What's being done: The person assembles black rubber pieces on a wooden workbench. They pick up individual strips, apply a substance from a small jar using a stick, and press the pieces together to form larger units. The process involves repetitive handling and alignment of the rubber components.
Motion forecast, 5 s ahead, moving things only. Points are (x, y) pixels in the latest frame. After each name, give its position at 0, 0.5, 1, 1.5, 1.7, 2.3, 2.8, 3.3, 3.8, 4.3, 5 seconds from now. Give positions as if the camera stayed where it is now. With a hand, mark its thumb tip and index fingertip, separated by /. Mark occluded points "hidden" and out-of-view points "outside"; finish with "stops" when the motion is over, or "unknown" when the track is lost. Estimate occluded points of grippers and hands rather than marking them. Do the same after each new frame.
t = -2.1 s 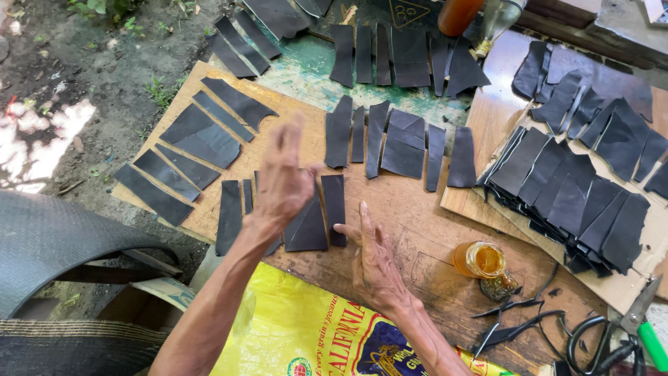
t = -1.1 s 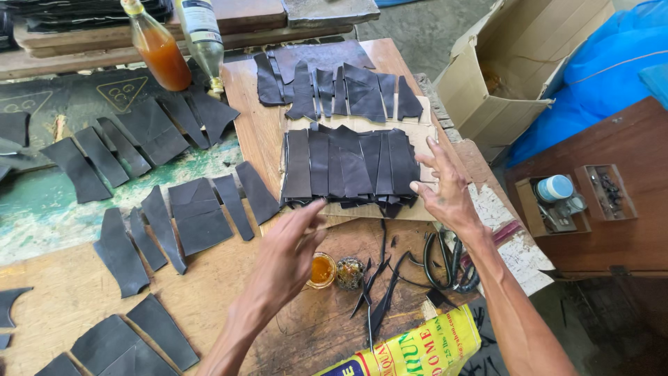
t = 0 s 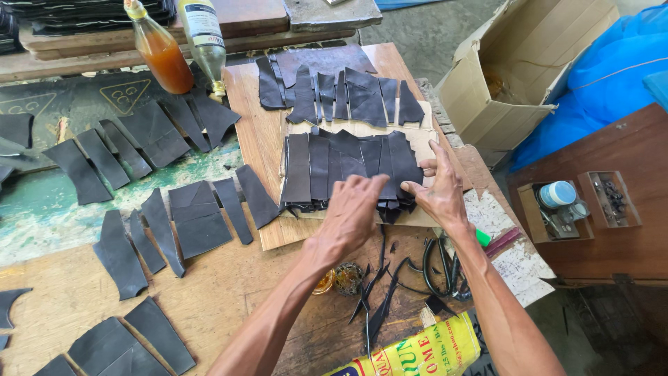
wide tapered black rubber piece: (405, 165) (405, 165) (408, 165) (389, 176) (356, 220) (245, 259) (274, 276) (279, 283) (297, 298) stops
left hand: (357, 205)/(381, 173) (296, 190)/(284, 156) (360, 196)/(382, 163) (343, 191)/(345, 144) (314, 241)/(323, 205) (219, 279)/(196, 245) (251, 304)/(241, 262) (251, 313)/(244, 262) (267, 343)/(260, 274) (267, 338)/(261, 269) (269, 342)/(264, 270)
right hand: (400, 188)/(432, 141) (402, 185)/(424, 142) (407, 179)/(428, 137) (408, 187)/(432, 126) (364, 228)/(379, 162) (344, 296)/(307, 291) (338, 294)/(305, 289) (337, 285)/(319, 294) (284, 287)/(279, 247) (287, 299)/(280, 258) (289, 283)/(277, 254)

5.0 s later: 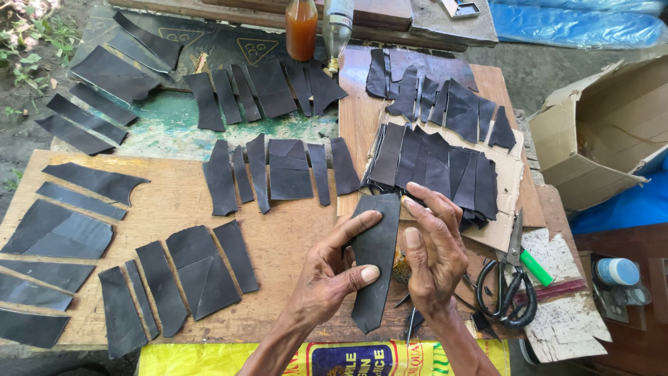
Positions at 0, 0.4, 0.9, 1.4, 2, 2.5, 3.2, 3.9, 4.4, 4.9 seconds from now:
wide tapered black rubber piece: (374, 259) (368, 244) (372, 244) (366, 234) (365, 220) (356, 211) (383, 257) (347, 217) (390, 231) (265, 265)
left hand: (380, 274)/(377, 217) (373, 257)/(366, 202) (379, 261)/(369, 203) (376, 247)/(363, 191) (381, 255)/(355, 179) (371, 248)/(342, 174) (381, 294)/(385, 212) (365, 249)/(338, 179) (322, 263)/(277, 208) (268, 252)/(245, 201)
right hand: (410, 231)/(406, 203) (393, 257)/(393, 233) (393, 250)/(395, 224) (398, 283)/(394, 261) (401, 280)/(399, 241) (386, 286)/(385, 246) (422, 241)/(414, 199) (373, 288)/(377, 253) (421, 257)/(472, 200) (316, 270)/(324, 219)

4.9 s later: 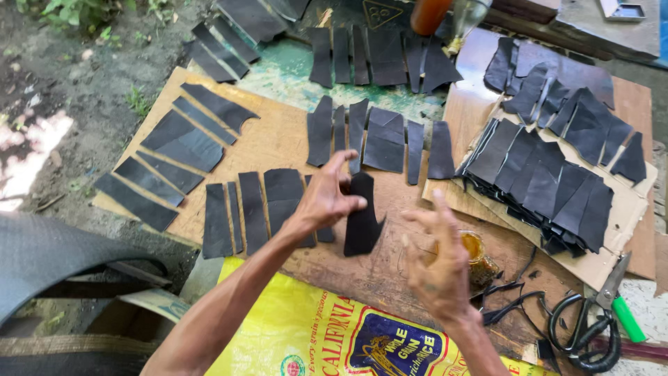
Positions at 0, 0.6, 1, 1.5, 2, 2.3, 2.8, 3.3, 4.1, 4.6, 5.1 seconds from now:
wide tapered black rubber piece: (361, 214) (353, 203) (363, 207) stops
small glass jar of amber glue: (470, 249) (470, 249) (470, 249) (466, 249) (467, 288) (455, 338) (442, 355) (434, 299) (415, 316) (426, 335) (424, 305)
glue-crusted dark jar lid: (483, 274) (483, 274) (483, 274) (508, 261) (495, 278) (491, 322) (474, 355) (453, 306) (434, 319) (448, 347) (447, 312)
left hand: (365, 203)/(357, 150) (352, 180)/(336, 126) (350, 213)/(364, 171) (468, 271)/(482, 222) (482, 311)/(492, 255) (476, 370)/(496, 337) outside/(492, 360) (463, 336)/(453, 287) (456, 360)/(442, 304) outside/(474, 335) (467, 340)/(451, 303)
right hand: (409, 235)/(442, 188) (358, 238)/(376, 191) (381, 237)/(395, 197) (504, 272)/(527, 246) (495, 273)/(537, 225) (507, 323)/(523, 257) (456, 365)/(517, 279) (435, 343)/(472, 287) (433, 366)/(466, 308) outside/(455, 326) (467, 360)/(483, 350)

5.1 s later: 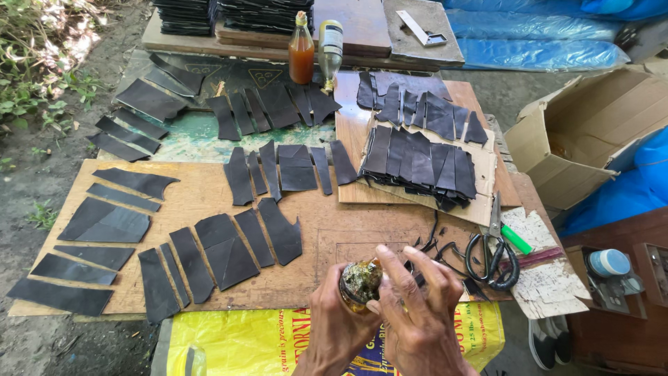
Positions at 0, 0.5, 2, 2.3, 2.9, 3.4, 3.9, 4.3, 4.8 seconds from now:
small glass jar of amber glue: (357, 292) (376, 319) (354, 282) (366, 302) (356, 325) (355, 307) (359, 296) (358, 318) (364, 336)
glue-crusted dark jar lid: (362, 279) (383, 301) (360, 268) (372, 286) (365, 308) (364, 285) (366, 282) (364, 302) (370, 325)
left hand: (382, 293)/(360, 269) (396, 342)/(403, 304) (353, 289)/(339, 264) (378, 316)/(361, 278) (375, 358)/(381, 327) (373, 332)/(371, 313) (371, 317)/(367, 283) (381, 339)/(380, 304) (378, 362)/(383, 325)
right hand: (378, 301)/(383, 286) (398, 349)/(383, 326) (385, 360)/(378, 312) (391, 333)/(378, 305) (393, 344)/(384, 322) (419, 304)/(389, 272) (399, 325)/(364, 318) (387, 333)/(383, 312) (389, 307)/(382, 299)

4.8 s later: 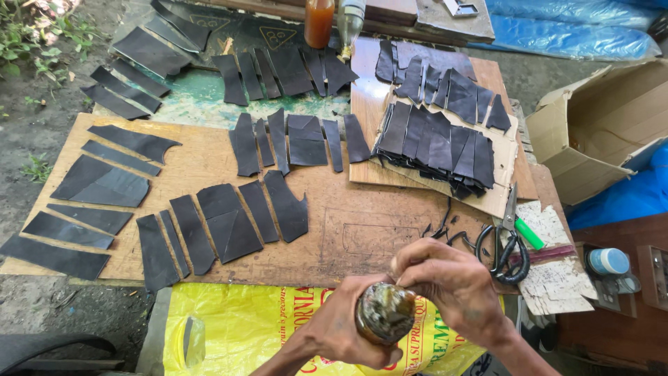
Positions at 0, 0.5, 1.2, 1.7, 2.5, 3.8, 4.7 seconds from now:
small glass jar of amber glue: (380, 320) (376, 302) (387, 297) (369, 293) (375, 264) (371, 260) (374, 246)
glue-crusted dark jar lid: (387, 309) (384, 283) (396, 281) (376, 274) (381, 247) (377, 244) (381, 229)
left hand: (394, 347)/(399, 310) (394, 334)/(390, 312) (414, 330)/(405, 292) (396, 316)/(396, 280) (404, 272)/(384, 238) (387, 271)/(366, 229) (391, 248)/(364, 217)
right hand: (407, 292)/(402, 284) (424, 296)/(408, 275) (408, 339)/(388, 299) (397, 309)/(401, 273) (379, 275)/(397, 236) (400, 257)/(399, 239) (378, 248)/(398, 228)

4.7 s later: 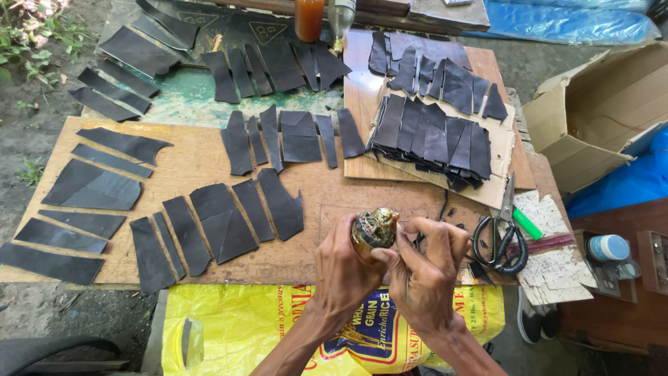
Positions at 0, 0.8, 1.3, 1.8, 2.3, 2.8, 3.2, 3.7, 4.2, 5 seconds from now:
small glass jar of amber glue: (369, 245) (377, 265) (379, 291) (373, 308) (378, 348) (382, 289) (376, 274) (375, 263) (410, 270) (346, 209)
glue-crusted dark jar lid: (376, 228) (384, 246) (387, 262) (392, 277) (403, 321) (398, 264) (389, 252) (383, 244) (417, 253) (351, 189)
left hand: (387, 247)/(359, 215) (394, 272)/(380, 243) (394, 316)/(409, 285) (347, 302)/(402, 327) (354, 336)/(415, 344) (376, 298)/(411, 291) (385, 286)/(399, 275) (393, 288)/(385, 249) (421, 277)/(400, 232) (373, 219)/(367, 206)
right hand: (373, 248)/(393, 227) (415, 276)/(405, 252) (417, 278)/(417, 260) (429, 323)/(421, 290) (428, 322)/(436, 319) (397, 306)/(406, 244) (399, 287)/(417, 273) (428, 299)/(432, 271) (478, 220)/(424, 197) (466, 297)/(419, 222)

